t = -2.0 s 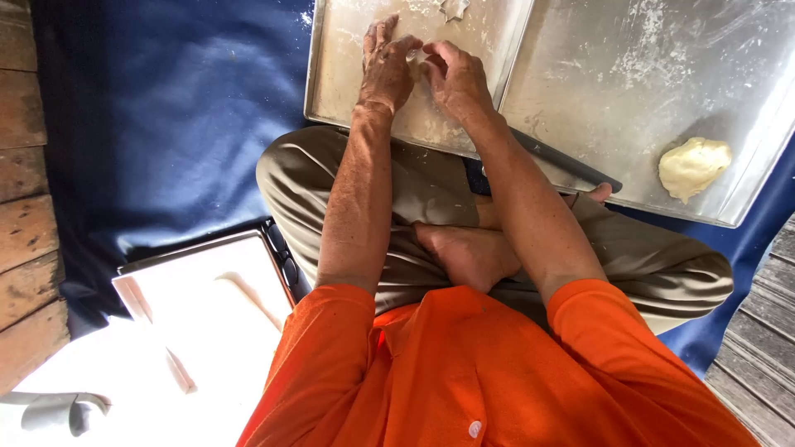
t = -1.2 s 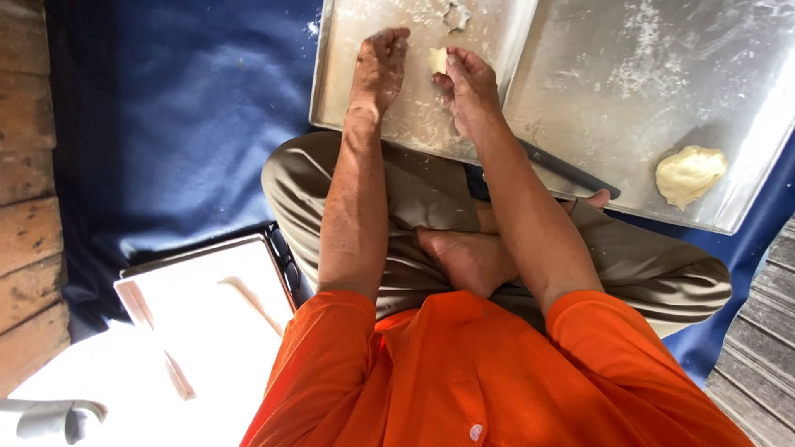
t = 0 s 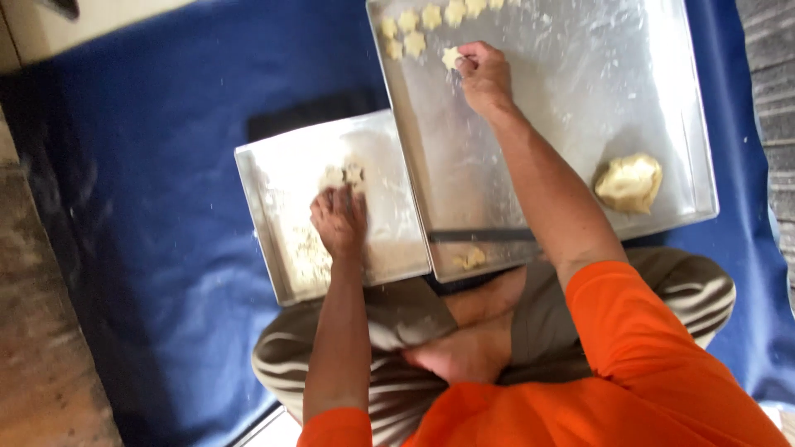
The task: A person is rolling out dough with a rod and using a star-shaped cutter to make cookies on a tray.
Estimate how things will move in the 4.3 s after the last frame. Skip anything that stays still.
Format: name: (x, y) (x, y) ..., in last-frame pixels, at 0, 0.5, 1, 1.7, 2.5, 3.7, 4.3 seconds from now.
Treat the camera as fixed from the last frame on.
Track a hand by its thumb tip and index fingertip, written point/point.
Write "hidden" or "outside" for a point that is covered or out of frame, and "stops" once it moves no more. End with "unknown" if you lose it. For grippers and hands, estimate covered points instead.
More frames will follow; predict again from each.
right hand: (462, 62)/(459, 53) (449, 59)/(447, 34) (444, 60)/(449, 37) (449, 59)/(451, 40) (447, 60)/(451, 49) (456, 59)/(452, 42) (459, 60)/(449, 35)

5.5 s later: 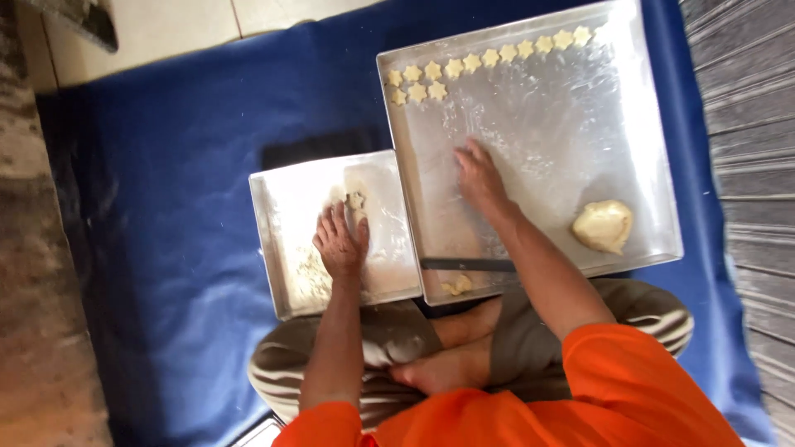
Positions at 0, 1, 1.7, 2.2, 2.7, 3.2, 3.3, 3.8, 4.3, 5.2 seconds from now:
metal star cookie cutter: (355, 201) (412, 255) (309, 249) (318, 258) stops
dark grey rolling rod: (479, 264) (479, 264) (479, 264) (479, 264) (475, 201) (521, 166) (522, 178) stops
small piece of dough: (457, 286) (457, 286) (457, 286) (462, 265) (428, 272) (419, 277) (422, 282) (431, 270) (430, 267) (443, 266)
left hand: (364, 217)/(341, 203) (424, 258)/(410, 239) (346, 232)/(344, 233) (468, 262)/(457, 248) (424, 260)/(429, 260) (423, 269)/(428, 263) (423, 275)/(431, 268) (445, 266)/(442, 252) (441, 260)/(440, 250) (452, 256)/(451, 247)
right hand: (460, 168)/(456, 152) (516, 224)/(505, 214) (481, 242)/(483, 244) (466, 265)/(462, 260) (493, 212)/(487, 199) (554, 182)/(556, 168) (591, 175)/(616, 160) (609, 171)/(635, 174) (629, 167)/(630, 160) (608, 202)/(612, 193)

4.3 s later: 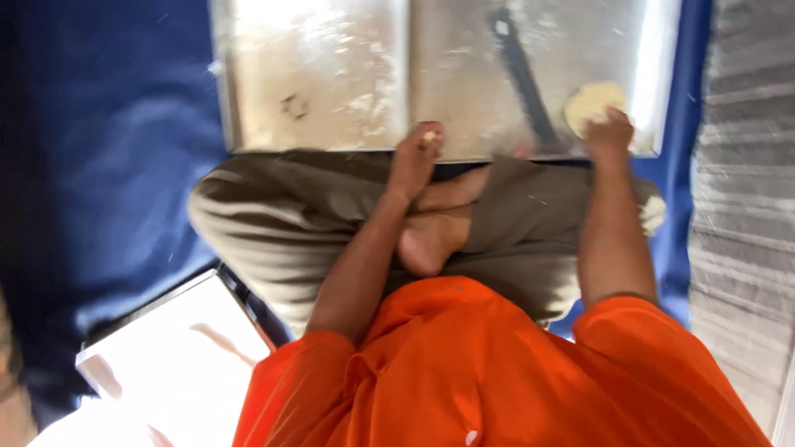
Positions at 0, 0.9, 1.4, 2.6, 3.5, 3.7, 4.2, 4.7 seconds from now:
small piece of dough: (430, 137) (442, 138) (441, 138) (436, 142) (454, 145) (471, 138) (461, 129) (470, 151)
left hand: (440, 136)/(440, 127) (453, 133)/(452, 128) (452, 134)/(452, 130) (448, 138)/(447, 133) (440, 136)/(450, 125) (449, 138)/(459, 131) (456, 135)/(445, 112) (457, 129)/(465, 154)
right hand: (621, 104)/(621, 102) (599, 130)/(604, 123) (609, 115)/(613, 122) (592, 146)/(592, 124) (495, 127)/(506, 92) (464, 135)/(467, 123) (471, 130)/(466, 121) (479, 147)/(473, 142)

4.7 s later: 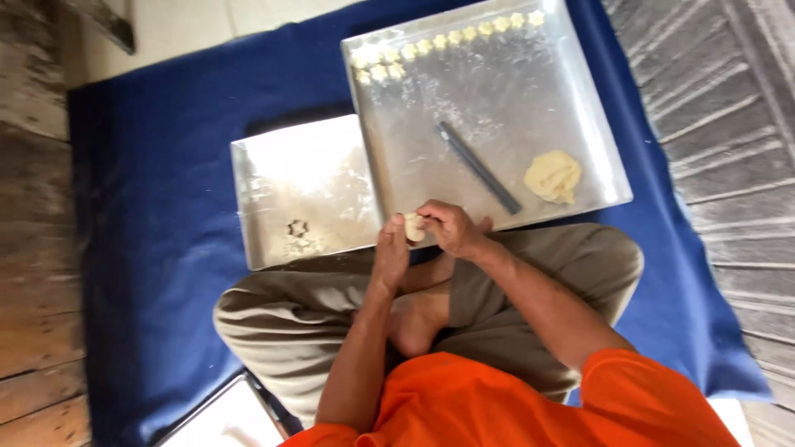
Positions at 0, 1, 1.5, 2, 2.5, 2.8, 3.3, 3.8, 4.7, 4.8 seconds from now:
small piece of dough: (414, 226) (403, 222) (413, 199) (415, 201) (415, 207) (413, 201) (412, 200) (406, 204) (413, 210) (413, 212)
left hand: (400, 211)/(417, 229) (395, 216)/(404, 219) (409, 202)/(408, 207) (411, 205)/(405, 198) (404, 203)/(412, 205) (403, 200)/(393, 191) (403, 202)/(398, 188) (391, 202)/(401, 197) (402, 206)/(408, 202) (400, 206)/(408, 203)
right hand: (419, 221)/(416, 218) (410, 219)/(406, 209) (416, 205)/(417, 203) (430, 193)/(423, 195) (425, 196)/(428, 194) (414, 209)/(417, 193) (421, 195)/(417, 191) (411, 208)/(410, 203) (418, 206)/(416, 197) (420, 205)/(424, 190)

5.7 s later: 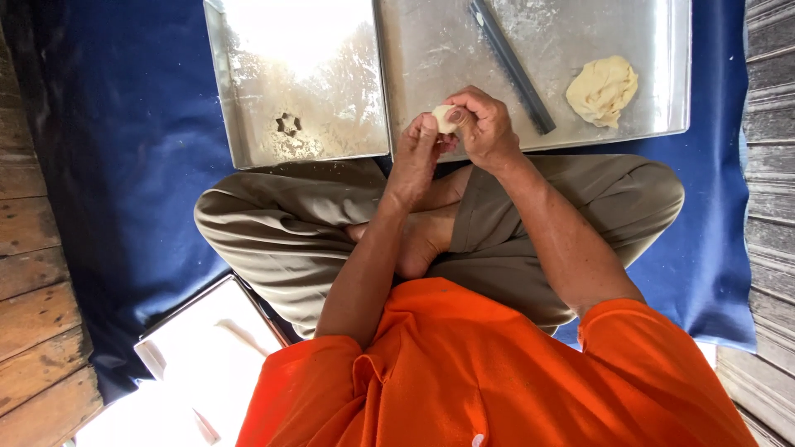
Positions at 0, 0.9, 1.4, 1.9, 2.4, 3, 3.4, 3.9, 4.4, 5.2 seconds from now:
small piece of dough: (445, 118) (473, 89) (471, 78) (465, 80) (466, 74) (473, 79) (477, 89) (467, 88) (464, 108) (467, 99)
left hand: (432, 114)/(451, 121) (333, 118)/(302, 95) (275, 118)/(255, 88) (337, 122)/(321, 80) (352, 141)/(344, 110) (457, 85)/(465, 76) (458, 92)/(467, 85) (455, 85)/(446, 89) (449, 91)/(462, 102) (447, 96)/(458, 78)
right hand: (446, 110)/(444, 108) (475, 91)/(475, 80) (471, 80)/(473, 70) (468, 83)/(471, 71) (467, 85)/(476, 64) (493, 70)/(480, 71) (476, 98)/(493, 70) (488, 77)/(477, 87) (468, 104)/(469, 92) (482, 83)/(479, 89)

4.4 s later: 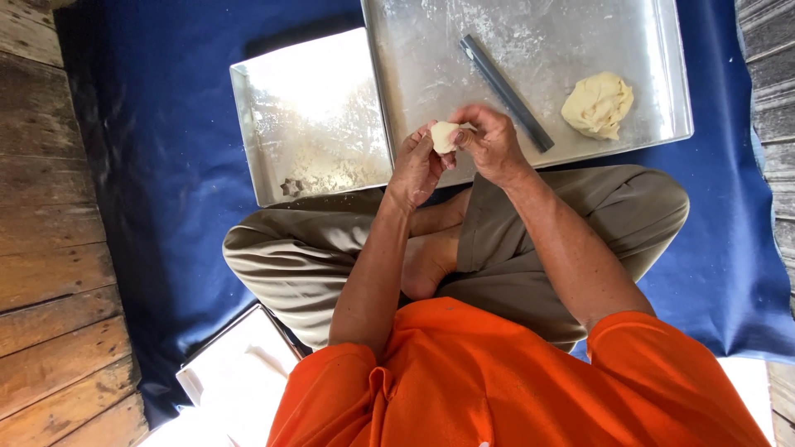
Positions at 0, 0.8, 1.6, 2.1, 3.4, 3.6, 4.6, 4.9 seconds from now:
small piece of dough: (445, 137) (446, 128) (441, 122) (437, 135) (439, 121) (439, 127) (435, 126) (440, 141)
left hand: (431, 123)/(444, 131) (427, 128)/(436, 111) (426, 122)/(424, 107) (410, 120)/(434, 120) (434, 133)/(432, 120) (425, 132)/(431, 121) (421, 126)/(430, 117) (418, 134)/(430, 125)
right hand: (445, 132)/(447, 122) (457, 113)/(457, 118) (460, 115)/(447, 111) (438, 142)/(442, 124) (444, 137)/(443, 102) (440, 137)/(440, 104) (438, 134)/(445, 140) (438, 150)/(456, 130)

